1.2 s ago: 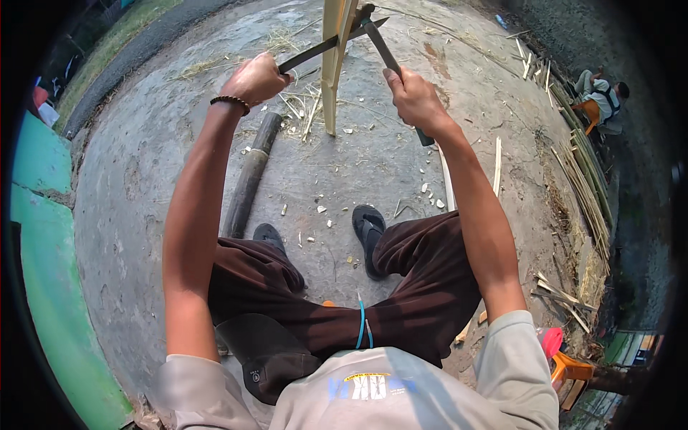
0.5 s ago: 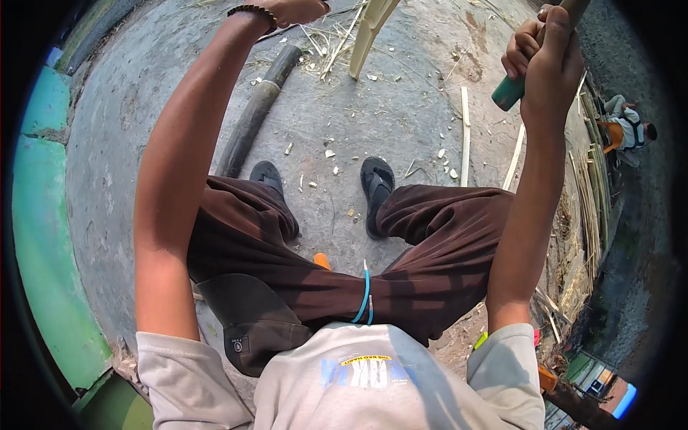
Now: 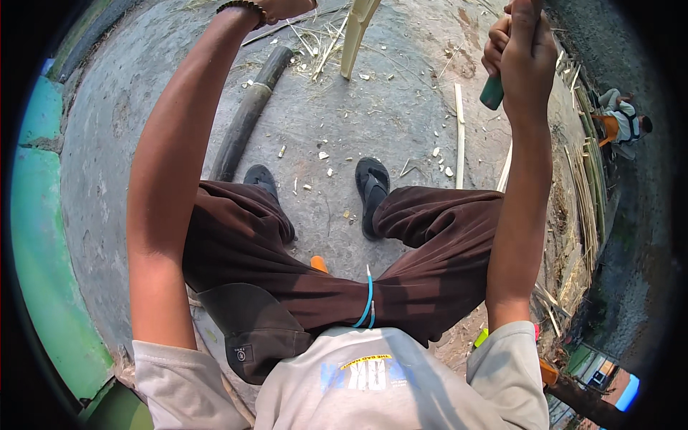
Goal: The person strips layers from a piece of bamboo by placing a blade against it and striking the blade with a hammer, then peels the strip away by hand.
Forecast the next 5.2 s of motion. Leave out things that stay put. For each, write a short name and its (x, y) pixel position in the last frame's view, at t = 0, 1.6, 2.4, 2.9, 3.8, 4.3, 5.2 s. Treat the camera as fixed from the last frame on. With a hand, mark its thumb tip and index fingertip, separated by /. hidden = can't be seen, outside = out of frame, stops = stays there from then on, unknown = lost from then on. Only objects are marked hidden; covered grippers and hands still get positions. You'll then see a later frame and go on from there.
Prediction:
long dark machete: hidden hidden outside (321, 1) (285, 9) (324, 6) (334, 16)
hammer with teal grip: (520, 27) (474, 76) (526, 18) (532, 8) (472, 4) outside (387, 40)
wide pale bamboo slat: (359, 24) hidden (362, 17) (353, 18) (329, 25) (347, 5) (348, 5)
right hand: (514, 5)/(498, 26) (522, 18)/(502, 27) (505, 1)/(486, 15) outside/(490, 5) outside/(457, 9) outside/(428, 8) (389, 42)/(400, 54)

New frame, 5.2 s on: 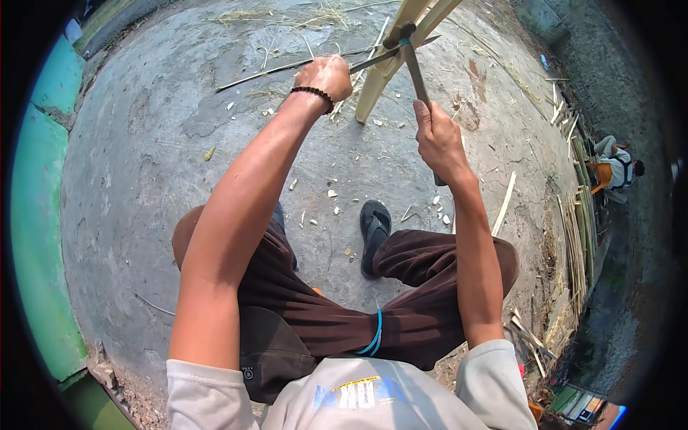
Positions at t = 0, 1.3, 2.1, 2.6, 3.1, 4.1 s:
long dark machete: (374, 60) (362, 52) (382, 54) (380, 50) (384, 49) (370, 54)
hammer with teal grip: (421, 95) (496, 80) (437, 92) (460, 87) (439, 92) (444, 90)
wide pale bamboo slat: (389, 52) (383, 52) (402, 49) (396, 57) (399, 57) (385, 66)
left hand: (340, 71)/(336, 68) (321, 66)/(320, 64) (332, 62)/(320, 58) (335, 58)/(330, 53) (338, 53)/(329, 47) (333, 61)/(323, 56)
right hand: (424, 97)/(430, 109) (488, 79)/(475, 98) (431, 87)/(433, 103) (466, 82)/(458, 99) (445, 77)/(441, 93) (440, 85)/(433, 105)

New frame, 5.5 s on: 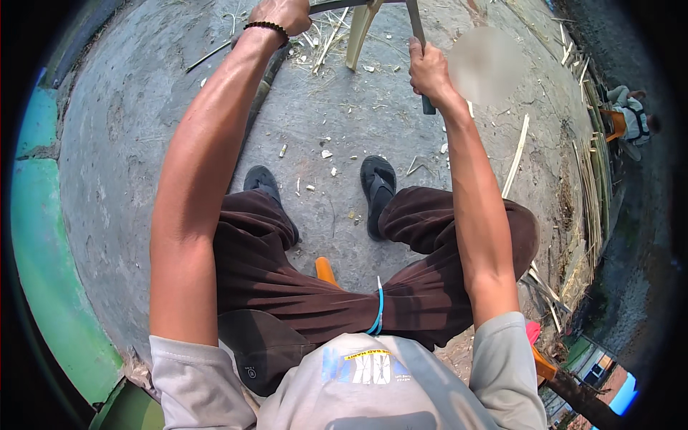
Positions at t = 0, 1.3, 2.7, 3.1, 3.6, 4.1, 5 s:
long dark machete: (340, 3) (347, 7) (343, 16) (342, 22) (339, 23) (345, 25) (348, 33)
hammer with teal grip: (418, 38) (440, 2) (453, 5) (439, 26) (450, 13) (429, 21) (419, 51)
wide pale bamboo slat: (362, 21) (360, 12) (357, 15) (357, 30) (354, 25) (357, 28) (356, 46)
left hand: (297, 17)/(292, 18) (311, 27)/(303, 26) (301, 38)/(293, 38) (303, 40)/(299, 38) (298, 42)/(291, 41) (310, 37)/(306, 36) (310, 43)/(304, 44)
right hand: (418, 29)/(424, 50) (424, 0)/(422, 23) outside/(426, 25) outside/(430, 20) outside/(435, 22) (416, 24)/(414, 45) (420, 28)/(415, 49)

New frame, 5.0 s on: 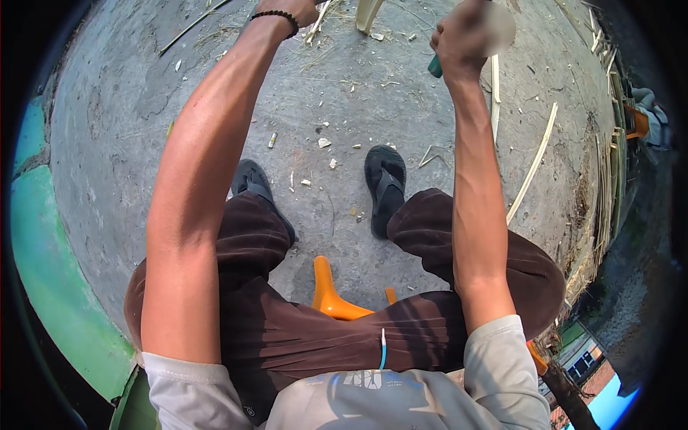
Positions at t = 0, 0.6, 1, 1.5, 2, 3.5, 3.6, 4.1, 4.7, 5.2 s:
long dark machete: outside (359, 1) (348, 3) (348, 15) (349, 26) (336, 44) (341, 44) (323, 55) (347, 47) (361, 74)
hammer with teal grip: (457, 27) (442, 19) (460, 12) (440, 40) (413, 45) (406, 51) (414, 50) (400, 58) (406, 78) (388, 115)
wide pale bamboo slat: (368, 11) (378, 3) (370, 12) (368, 27) (374, 28) hidden hidden hidden hidden outside
left hand: (305, 7)/(297, 8) (308, 15)/(304, 13) (311, 18)/(307, 15) (316, 25)/(307, 25) (317, 36)/(310, 34) (322, 56)/(315, 57) (326, 56)/(321, 57) (314, 62)/(308, 62) (333, 74)/(324, 83) (336, 121)/(325, 125)
right hand: outside/(451, 24) (434, 16)/(431, 42) (455, 3)/(447, 26) (438, 10)/(431, 27) (404, 39)/(407, 57) (404, 48)/(407, 57) (407, 50)/(414, 55) (401, 50)/(402, 67) (405, 77)/(399, 95) (373, 115)/(373, 125)

